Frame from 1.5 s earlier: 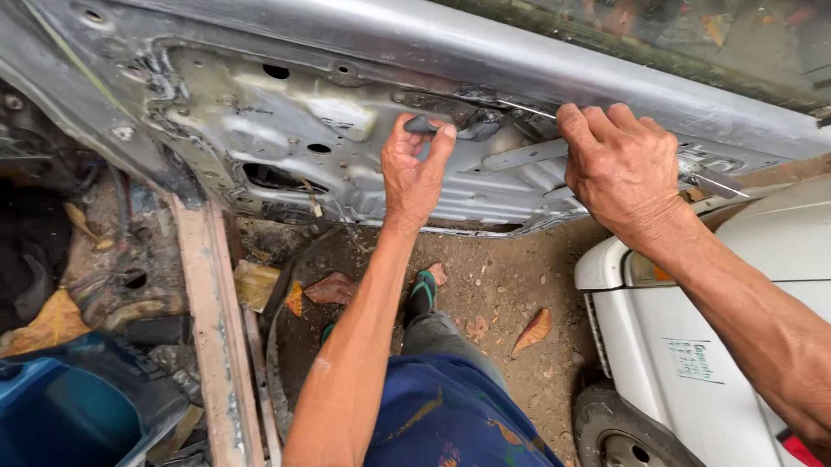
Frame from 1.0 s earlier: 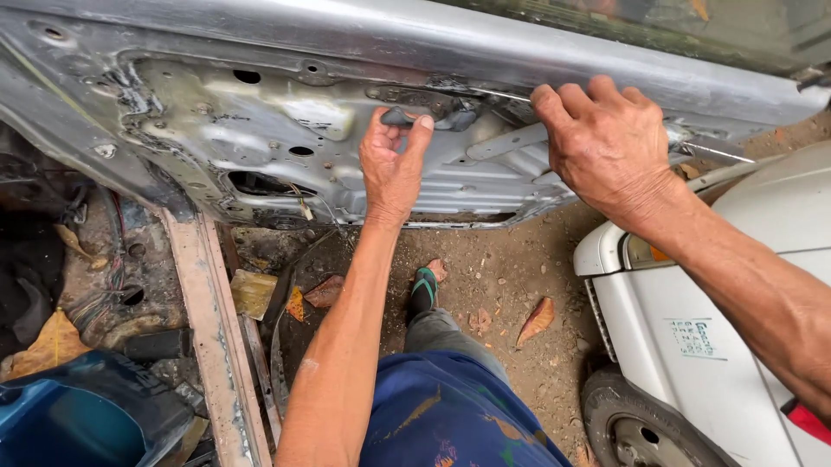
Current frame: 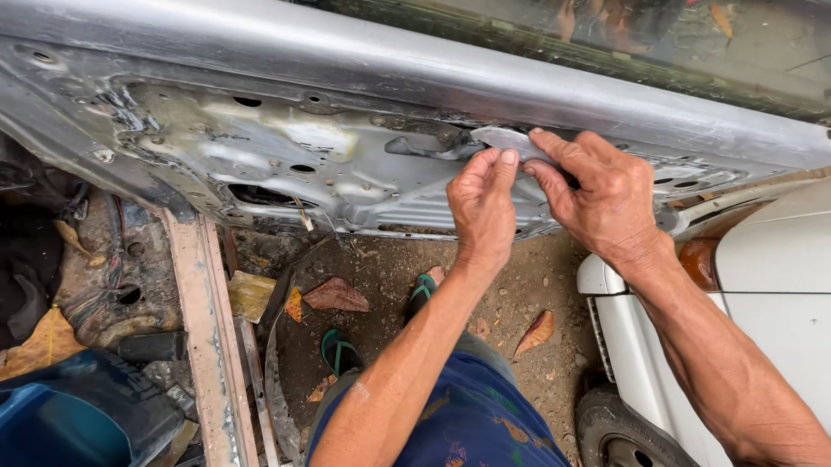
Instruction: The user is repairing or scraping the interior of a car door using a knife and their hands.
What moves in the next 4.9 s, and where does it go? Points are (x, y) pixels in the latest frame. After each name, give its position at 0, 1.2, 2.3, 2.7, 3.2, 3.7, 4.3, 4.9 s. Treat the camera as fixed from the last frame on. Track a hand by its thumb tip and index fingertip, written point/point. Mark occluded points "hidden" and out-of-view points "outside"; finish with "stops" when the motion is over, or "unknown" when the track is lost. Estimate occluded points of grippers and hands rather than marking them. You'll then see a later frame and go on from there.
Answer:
knife with dark handle: (578, 171) (597, 175) (640, 182) (646, 174) (622, 168) (646, 179) (608, 203) (604, 177)
left hand: (511, 151)/(520, 151) (536, 156)/(544, 157) (528, 167)/(535, 168) (519, 162)/(527, 158) (502, 155)/(512, 150) (514, 157)/(522, 148) (499, 151)/(508, 147) (487, 149)/(504, 146)
right hand: (534, 164)/(531, 139) (552, 161)/(560, 164) (560, 153)/(565, 161) (544, 157)/(569, 162) (528, 150)/(548, 154) (532, 168)/(554, 164) (526, 176)/(510, 150) (517, 147)/(530, 154)

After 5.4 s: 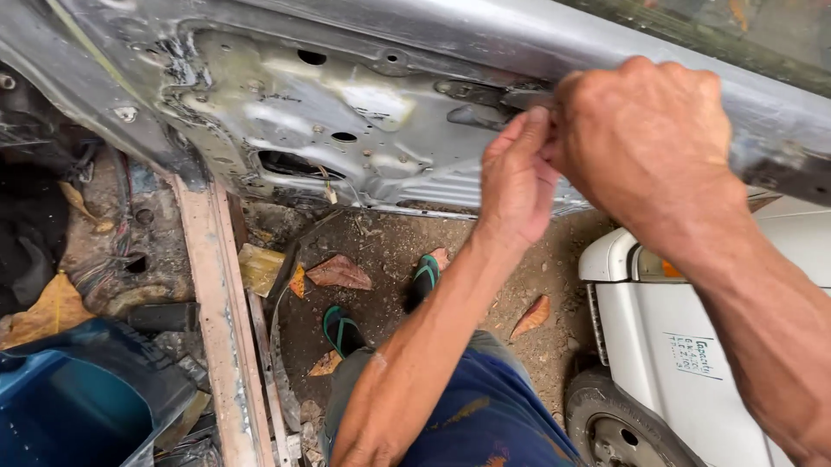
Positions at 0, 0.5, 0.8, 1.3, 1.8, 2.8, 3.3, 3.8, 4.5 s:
knife with dark handle: (675, 140) (698, 154) (697, 114) (682, 134) (598, 288) (627, 409) (624, 398) (753, 281) (726, 276)
silver car door: (480, 80) (480, 80) (480, 80) (480, 80) (480, 80) (480, 80) (480, 80) (480, 80) (493, 107)
left hand: (537, 113)/(549, 108) (551, 123)/(562, 119) (552, 105)/(569, 100) (545, 113)/(556, 106) (503, 126)/(511, 98) (677, 167)/(640, 125) (666, 191)/(750, 154) (800, 197)/outside outside
right hand: (566, 119)/(595, 125) (579, 120)/(606, 127) (590, 92)/(611, 103) (593, 109)/(618, 128) (579, 276)/(567, 272) (614, 399)/(602, 405) (624, 383)/(603, 382) (759, 256)/(731, 259) (714, 230)/(691, 235)

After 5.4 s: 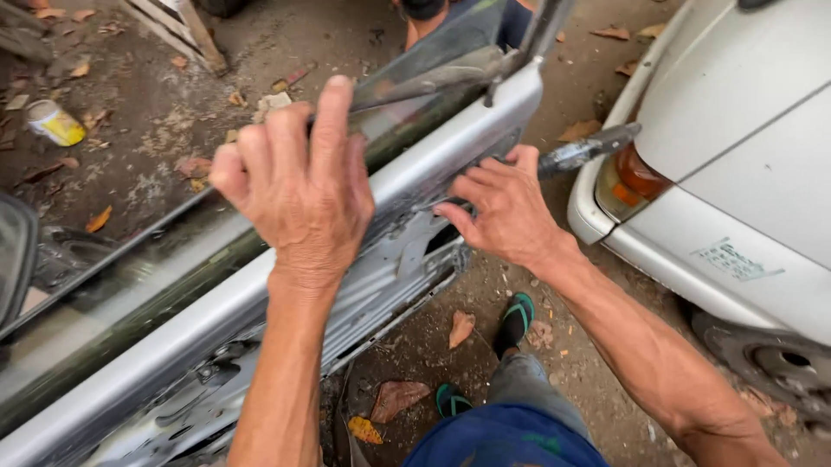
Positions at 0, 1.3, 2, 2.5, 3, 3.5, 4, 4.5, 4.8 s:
knife with dark handle: (532, 169) (548, 157) (552, 145) (558, 156) (473, 240) (459, 253) (451, 261) (447, 255) (444, 264)
silver car door: (266, 305) (258, 304) (252, 307) (251, 304) (250, 304) (245, 294) (242, 303) (237, 299) (234, 306)
left hand: (340, 111)/(334, 66) (346, 115)/(328, 65) (347, 116)/(329, 66) (340, 121)/(332, 71) (348, 114)/(336, 73) (356, 120)/(347, 96) (353, 115)/(356, 98) stops
right hand: (439, 190)/(465, 196) (438, 188)/(458, 186) (430, 186)/(457, 188) (446, 184)/(473, 187) (421, 217)/(437, 224) (416, 219)/(419, 221) (411, 224)/(413, 227) stops

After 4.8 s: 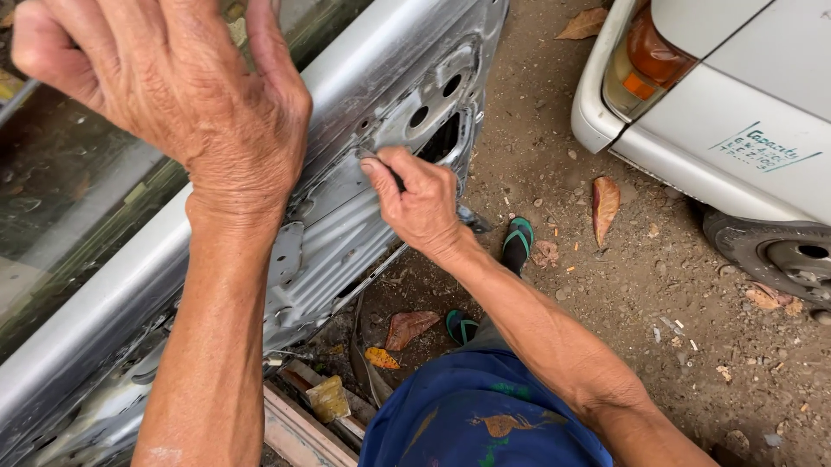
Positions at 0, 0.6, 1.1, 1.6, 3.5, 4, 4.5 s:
knife with dark handle: (423, 192) (467, 168) (478, 144) (485, 155) (514, 135) (475, 129) (482, 131)
silver car door: (208, 266) (227, 261) (236, 242) (239, 236) (256, 225) (247, 226) (257, 228)
left hand: outside (264, 12)/outside (242, 13)/outside (227, 6)/outside (226, 7)/outside (204, 6)/outside outside
right hand: (376, 154)/(376, 159) (407, 133)/(410, 143) (409, 114)/(416, 125) (414, 114)/(419, 129) (457, 71)/(460, 87) (443, 78)/(441, 91) (454, 76)/(448, 92)

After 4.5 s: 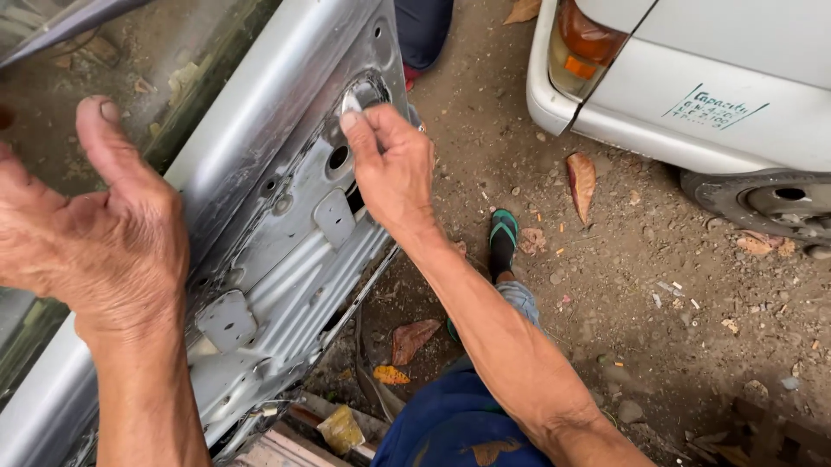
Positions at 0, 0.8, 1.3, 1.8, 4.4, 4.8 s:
knife with dark handle: (393, 166) (406, 176) (442, 240) (473, 275) (489, 99) (453, 174)
silver car door: (162, 311) (165, 312) (167, 294) (157, 325) (175, 322) (194, 326)
left hand: (60, 96)/outside (72, 111)/outside (63, 100)/(79, 139) (52, 99)/outside (144, 88)/(105, 121) (172, 49)/(8, 24)
right hand: (350, 119)/(352, 134) (356, 126)/(362, 140) (407, 184)/(402, 193) (464, 249)/(448, 238) (487, 90)/(475, 105) (439, 160)/(443, 178)

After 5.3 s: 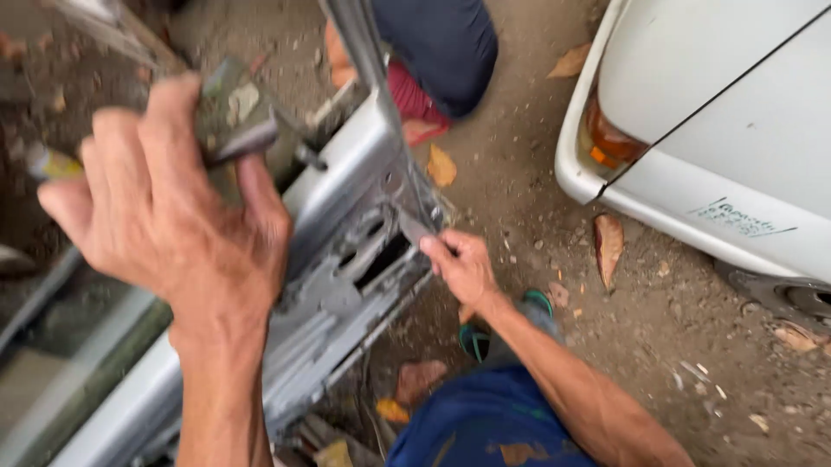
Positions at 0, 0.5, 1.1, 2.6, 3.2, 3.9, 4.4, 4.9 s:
knife with dark handle: (444, 249) (439, 261) (434, 250) (476, 261) (465, 243) (479, 184) (464, 201) (458, 198)
silver car door: (214, 350) (222, 345) (232, 335) (231, 354) (237, 349) (240, 328) (257, 336) (250, 333)
left hand: (240, 138)/(201, 63) (229, 132)/(197, 58) (252, 115)/(207, 49) (255, 135)/(241, 73) (425, 240)/(423, 223) (442, 197)/(449, 187) (440, 190)/(443, 177) (442, 189)/(442, 174)
right hand: (423, 243)/(431, 264) (421, 245)/(428, 266) (424, 247)/(423, 269) (451, 227)/(424, 211) (424, 221)/(430, 243) (439, 185)/(451, 200) (446, 175)/(452, 199) (441, 172)/(455, 193)

